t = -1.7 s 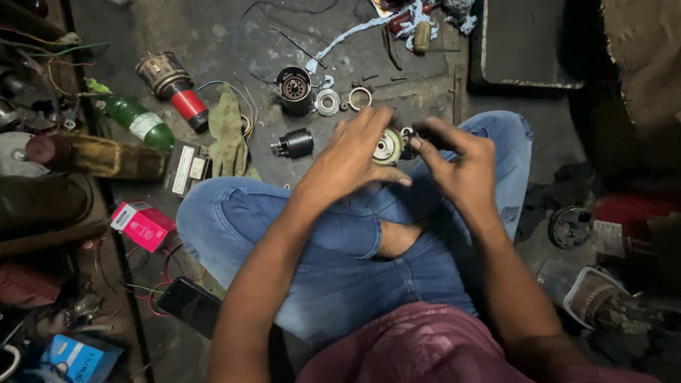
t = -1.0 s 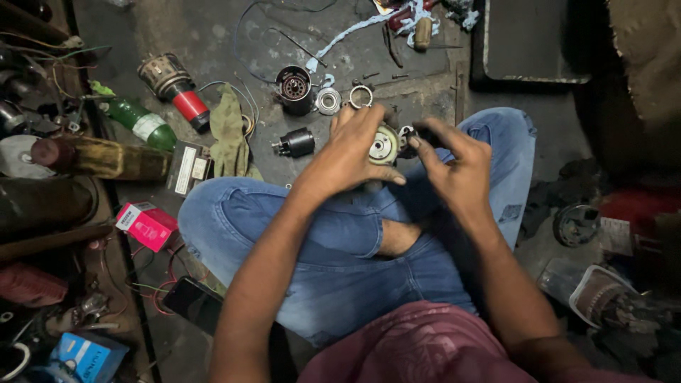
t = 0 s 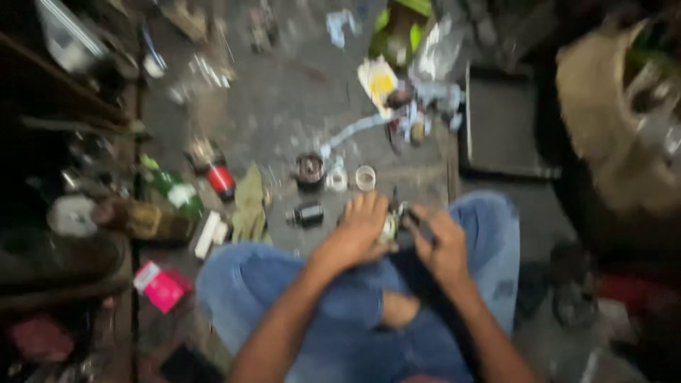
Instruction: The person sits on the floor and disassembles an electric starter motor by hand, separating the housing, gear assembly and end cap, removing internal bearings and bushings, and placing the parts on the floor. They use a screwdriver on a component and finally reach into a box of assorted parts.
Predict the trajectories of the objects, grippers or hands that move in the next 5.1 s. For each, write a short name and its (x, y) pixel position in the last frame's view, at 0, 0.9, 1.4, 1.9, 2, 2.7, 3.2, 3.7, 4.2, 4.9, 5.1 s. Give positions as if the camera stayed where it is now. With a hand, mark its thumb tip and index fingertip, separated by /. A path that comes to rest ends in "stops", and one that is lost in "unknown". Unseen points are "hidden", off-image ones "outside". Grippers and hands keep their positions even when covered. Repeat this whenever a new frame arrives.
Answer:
silver starter drive housing with gear assembly: (389, 226) (384, 216) (376, 219) (378, 227) (377, 230) (376, 232) (377, 233) stops
small black insert piece: hidden hidden (392, 194) (392, 194) (392, 194) (392, 194) (394, 199) (420, 178) hidden hidden hidden
left hand: (394, 249)/(387, 205) (391, 233)/(382, 193) (387, 245)/(371, 202) (383, 253)/(375, 206) (383, 253)/(376, 207) (355, 209)/(340, 177) (255, 184)/(250, 175) (346, 192)/(345, 180) (387, 218)/(388, 210) (395, 223)/(388, 215) (396, 228)/(388, 209)
right hand: (410, 226)/(413, 210) (400, 219)/(404, 206) (399, 222)/(404, 207) (403, 223)/(408, 208) (404, 225)/(408, 209) (409, 227)/(415, 207) (405, 199)/(405, 183) (414, 189)/(422, 167) (407, 245)/(399, 208) (406, 240)/(397, 210) (402, 239)/(396, 211)

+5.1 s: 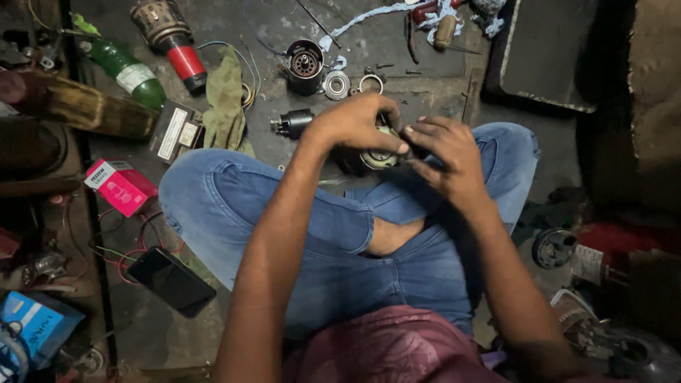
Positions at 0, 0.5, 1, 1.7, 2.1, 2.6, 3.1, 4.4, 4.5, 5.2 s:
metal ring gear: (370, 85) (370, 85) (370, 85) (370, 85) (370, 85) (370, 85) (365, 89) (381, 149) stops
left hand: (401, 152)/(394, 128) (383, 172)/(381, 131) (368, 183)/(362, 119) (402, 170)/(393, 115) (393, 174)/(384, 117) (387, 178)/(380, 118) (308, 60)/(296, 46) (362, 155)/(363, 130) stops
right hand: (407, 164)/(407, 132) (415, 169)/(403, 129) (409, 171)/(404, 132) (405, 170)/(407, 129) (412, 164)/(411, 132) (406, 176)/(408, 137) (374, 110)/(374, 95) (395, 178)/(393, 151) stops

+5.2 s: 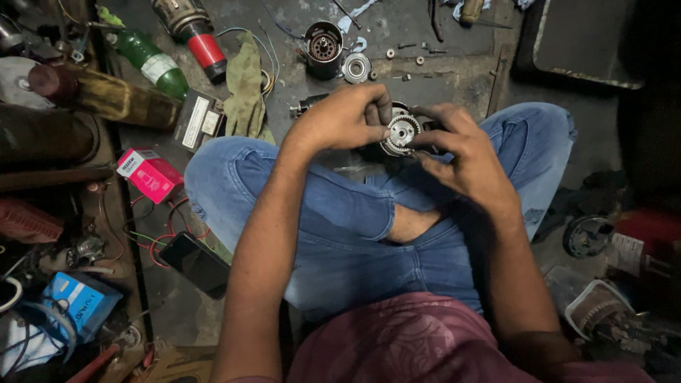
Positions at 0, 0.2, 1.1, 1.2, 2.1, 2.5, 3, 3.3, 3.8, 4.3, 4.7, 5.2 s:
left hand: (384, 136)/(381, 117) (385, 136)/(381, 117) (331, 46)/(319, 36) (339, 54)/(328, 41) (300, 25)/(292, 15) (391, 170)/(406, 107) (375, 154)/(402, 106) (376, 154)/(401, 105) (370, 156)/(392, 108) (375, 156)/(395, 110) (376, 157)/(395, 109) (305, 50)/(293, 30)
right hand: (418, 161)/(414, 140) (418, 162)/(414, 140) (437, 80)/(438, 66) (417, 84)/(415, 74) (522, 80)/(501, 85) (432, 161)/(431, 146) (423, 155)/(428, 138) (421, 158)/(429, 144) (402, 183)/(415, 154) (393, 190)/(414, 153) (389, 191)/(411, 153) (460, 47)/(463, 38)

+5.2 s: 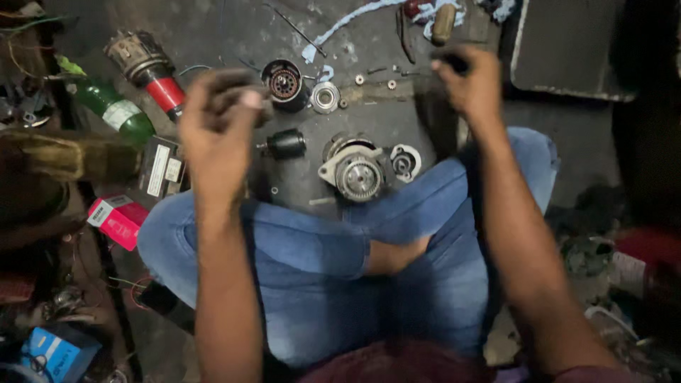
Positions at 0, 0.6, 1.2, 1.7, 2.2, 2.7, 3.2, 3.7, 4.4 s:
silver starter drive housing with gear assembly: (364, 173) (364, 173) (364, 173) (364, 173) (364, 173) (371, 171) (337, 142) (186, 97) (125, 111)
metal ring gear: (360, 178) (360, 178) (360, 178) (360, 178) (360, 178) (364, 177) (324, 153) (178, 102) (116, 112)
hollow black cylindrical motor casing: (344, 149) (344, 149) (344, 149) (344, 149) (344, 149) (344, 149) (344, 149) (370, 155) (404, 127)
left hand: (256, 97)/(243, 77) (182, 89)/(178, 75) (265, 61)/(259, 58) (255, 44)/(260, 57) (357, 118)/(361, 103) (369, 200)/(371, 132) (353, 170)/(331, 113) (251, 97)/(172, 66) (197, 84)/(112, 69)
right hand: (435, 65)/(438, 55) (406, 84)/(415, 69) (441, 77)/(458, 58) (380, 149)/(375, 134) (389, 152)/(378, 139) (479, 99)/(470, 67) (429, 137)/(426, 96) (374, 174)/(399, 120) (398, 147)/(435, 92)

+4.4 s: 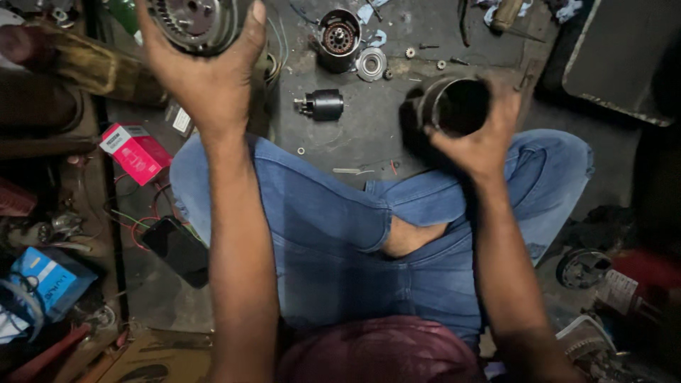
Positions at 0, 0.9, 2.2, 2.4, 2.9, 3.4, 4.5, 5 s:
silver starter drive housing with gear assembly: (197, 18) (189, 30) (179, 49) (199, 48) hidden hidden (434, 122) (423, 122)
metal ring gear: (191, 15) (183, 27) (177, 45) (194, 44) hidden hidden (423, 130) (415, 128)
hollow black cylindrical motor casing: (453, 107) (413, 123) (413, 123) (413, 123) (413, 123) (421, 113) hidden hidden
left hand: (261, 13)/outside (262, 13)/outside (236, 41)/(148, 18) (257, 42)/(187, 16) unknown
right hand: (431, 131)/(483, 80) (358, 108)/(365, 57) (376, 184)/(373, 180) (382, 170)/(381, 165) (455, 164)/(453, 147) (406, 134)/(455, 83) (475, 115)/(499, 83) (463, 122)/(468, 95)

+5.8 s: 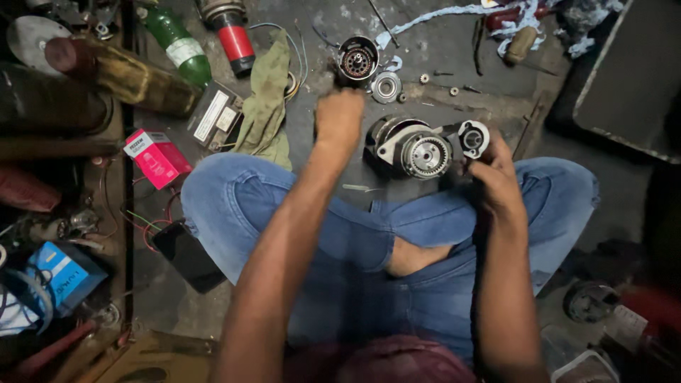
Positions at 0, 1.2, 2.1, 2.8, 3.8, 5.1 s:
black starter solenoid: hidden (334, 104) hidden (336, 125) stops
left hand: (351, 106)/(355, 102) (343, 116)/(325, 99) (355, 107)/(358, 98) (389, 91)/(384, 80) (400, 85)/(393, 65) (397, 175)/(395, 150)
right hand: (469, 165)/(469, 127) (460, 102)/(467, 88) (423, 90)/(425, 77) (432, 80)/(433, 67) (430, 89)/(438, 78) (408, 182)/(417, 168)

